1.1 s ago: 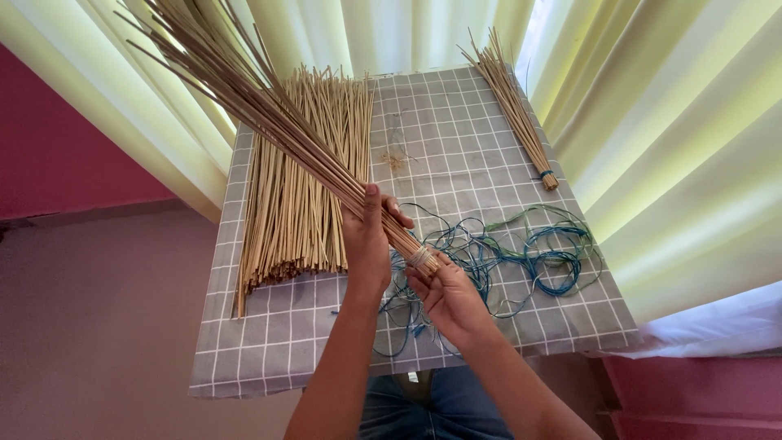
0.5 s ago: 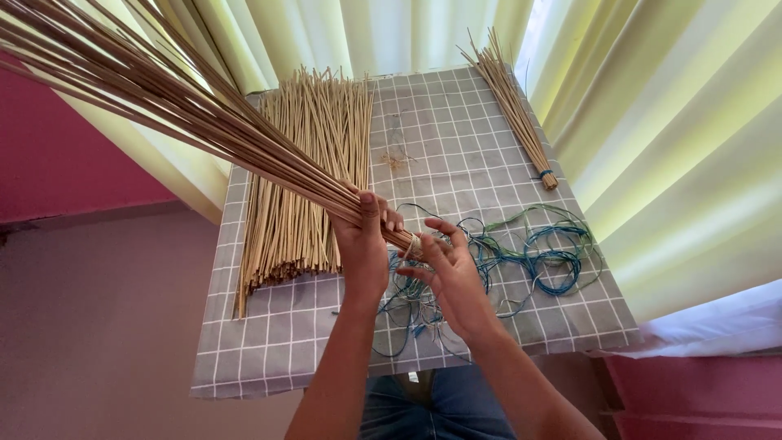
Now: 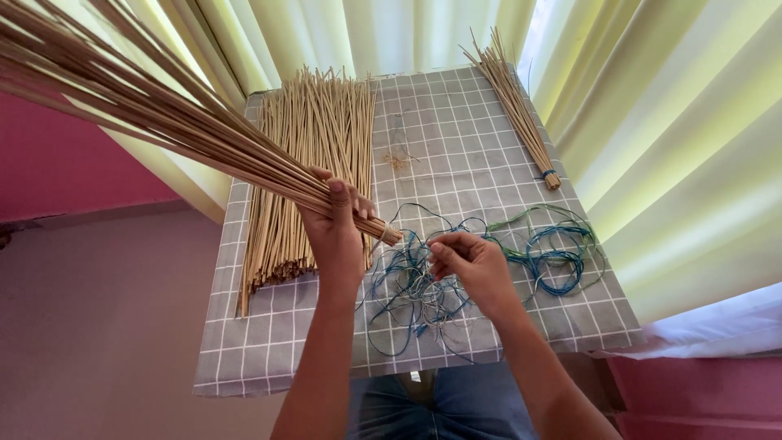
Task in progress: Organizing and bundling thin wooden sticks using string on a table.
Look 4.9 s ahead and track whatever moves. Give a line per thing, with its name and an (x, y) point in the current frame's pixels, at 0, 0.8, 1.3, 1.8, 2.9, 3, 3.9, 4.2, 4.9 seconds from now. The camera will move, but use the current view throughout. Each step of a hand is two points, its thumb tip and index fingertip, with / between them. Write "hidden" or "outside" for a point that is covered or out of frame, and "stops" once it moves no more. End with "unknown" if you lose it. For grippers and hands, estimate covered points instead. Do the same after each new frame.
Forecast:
long bundle of thin wooden sticks: (214, 141) (198, 168) (177, 178) (182, 187) (221, 181) (218, 191) (197, 193) (190, 193) (189, 183)
pale binding string: (390, 238) (385, 233) (374, 230) (372, 230) (410, 248) (412, 242) (401, 229) (399, 229) (399, 244)
left hand: (332, 182)/(329, 172) (294, 184)/(290, 173) (286, 188)/(277, 180) (279, 191)/(268, 184) (336, 208)/(337, 201) (338, 207)/(336, 199) (300, 202)/(300, 191) (303, 203)/(299, 192) (294, 204)/(290, 191)
right hand: (437, 247)/(432, 242) (423, 239)/(412, 243) (436, 253)/(429, 255) (469, 234)/(470, 232) (415, 262)/(421, 236) (389, 277)/(416, 261) (423, 235)/(418, 229) (433, 228)/(430, 226) (446, 267)/(435, 267)

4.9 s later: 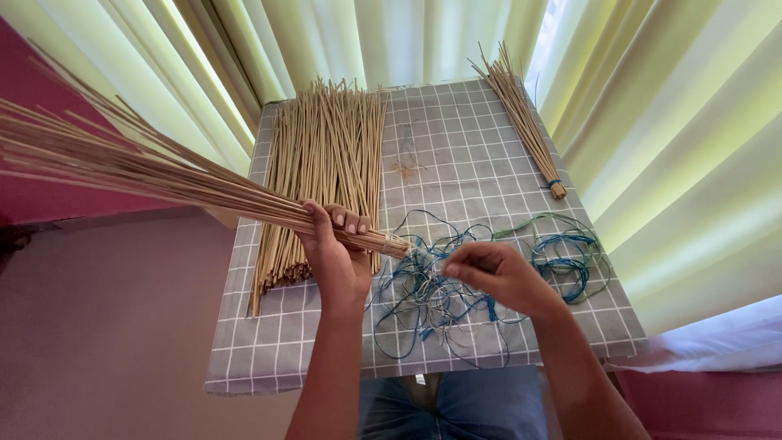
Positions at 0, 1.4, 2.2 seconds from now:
pale binding string: (407, 248) (388, 247) (384, 248)
left hand: (306, 208)/(302, 195) (298, 199)/(300, 197) (293, 200)/(294, 198)
right hand: (453, 271)/(442, 271) (424, 263)/(420, 258) (413, 255)/(406, 260)

